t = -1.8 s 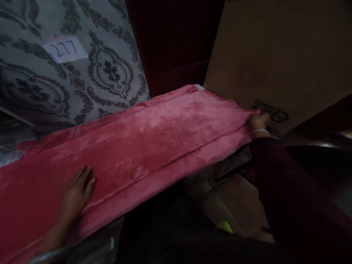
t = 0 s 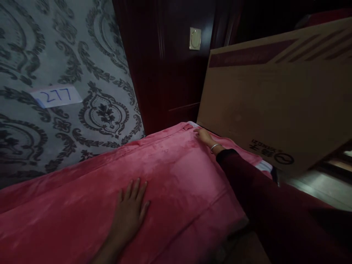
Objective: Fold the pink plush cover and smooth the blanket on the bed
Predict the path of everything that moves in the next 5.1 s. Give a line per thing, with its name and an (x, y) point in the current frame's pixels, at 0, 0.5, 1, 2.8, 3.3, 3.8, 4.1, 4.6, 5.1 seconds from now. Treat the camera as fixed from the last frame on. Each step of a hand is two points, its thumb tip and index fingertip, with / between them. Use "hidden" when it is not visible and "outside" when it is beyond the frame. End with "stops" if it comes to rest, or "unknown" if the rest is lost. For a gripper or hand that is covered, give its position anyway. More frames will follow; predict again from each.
left hand: (146, 199)/(145, 184) (145, 204)/(146, 186) (144, 204)/(146, 186) (177, 212)/(180, 208) (180, 222)/(183, 219) (169, 218)/(173, 198) (152, 194)/(155, 181) (134, 178)/(131, 167) (133, 179)/(130, 169)
right hand: (196, 134)/(192, 131) (189, 130)/(187, 130) (191, 137)/(187, 131) unknown

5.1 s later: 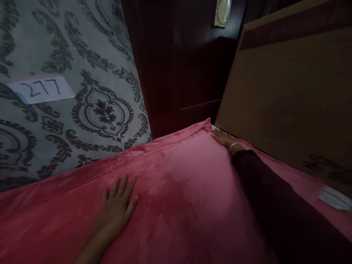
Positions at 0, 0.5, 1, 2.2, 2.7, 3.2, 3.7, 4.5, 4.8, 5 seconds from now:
pink plush cover: (132, 205) (132, 205) (132, 205) (132, 205) (132, 205) (132, 205) (132, 205) outside outside outside
left hand: (136, 195)/(134, 179) (136, 190)/(134, 176) (137, 189)/(135, 175) outside unknown
right hand: (211, 133)/(211, 130) (236, 149)/(233, 143) unknown

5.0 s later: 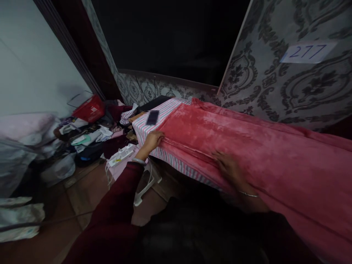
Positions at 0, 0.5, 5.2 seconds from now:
left hand: (161, 138)/(165, 139) (173, 131)/(173, 122) unknown
right hand: (213, 160)/(207, 156) (208, 154)/(206, 145) outside

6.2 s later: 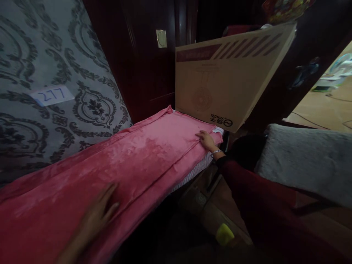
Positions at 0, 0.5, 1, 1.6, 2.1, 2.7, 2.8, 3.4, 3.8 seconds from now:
left hand: (120, 199)/(121, 184) (127, 201)/(136, 189) (129, 203)/(140, 190) (128, 202)/(139, 189) (130, 203)/(140, 190) (132, 202)/(140, 189) (133, 202)/(140, 189) (150, 190)/(150, 176) (154, 195)/(153, 180)
right hand: (201, 138)/(196, 135) (202, 138)/(198, 137) (188, 141)/(189, 135) (198, 133)/(201, 130) (201, 132)/(203, 129) (191, 137)/(193, 132) (187, 140)/(189, 133) (159, 168)/(156, 159) (160, 174)/(157, 166)

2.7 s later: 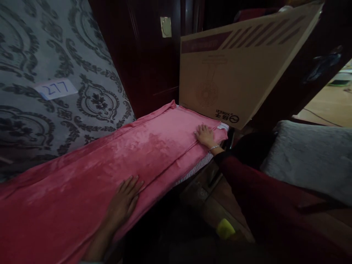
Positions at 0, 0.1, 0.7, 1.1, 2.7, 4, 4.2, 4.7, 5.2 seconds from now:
pink plush cover: (124, 160) (124, 160) (124, 160) (124, 160) (127, 170) (145, 159) (152, 153) (152, 152) (154, 150)
left hand: (135, 195)/(143, 183) (135, 195)/(143, 183) (152, 184)/(153, 170) (157, 189)/(155, 174) outside (59, 200)/(64, 198) (110, 207)/(119, 203) (105, 207)/(113, 196) (130, 206)/(135, 189)
right hand: (194, 133)/(197, 127) (190, 136)/(193, 129) (162, 163)/(159, 154) (162, 169)/(159, 161) (128, 216)/(119, 207) (123, 195)/(121, 178) (129, 176)/(128, 167) (104, 170)/(102, 164) (118, 163)/(111, 154)

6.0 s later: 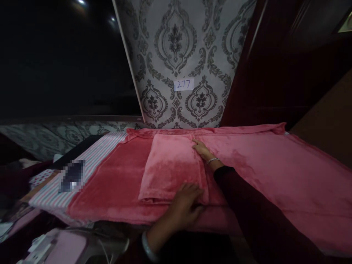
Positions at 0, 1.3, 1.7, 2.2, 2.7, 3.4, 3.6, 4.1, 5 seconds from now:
left hand: (197, 205)/(203, 189) (170, 145)/(165, 139) (170, 144)/(166, 139) (168, 150)/(164, 143) (186, 144)/(185, 139) (182, 160)/(181, 150) (189, 172)/(188, 160) (158, 174)/(156, 162) (178, 191)/(176, 173)

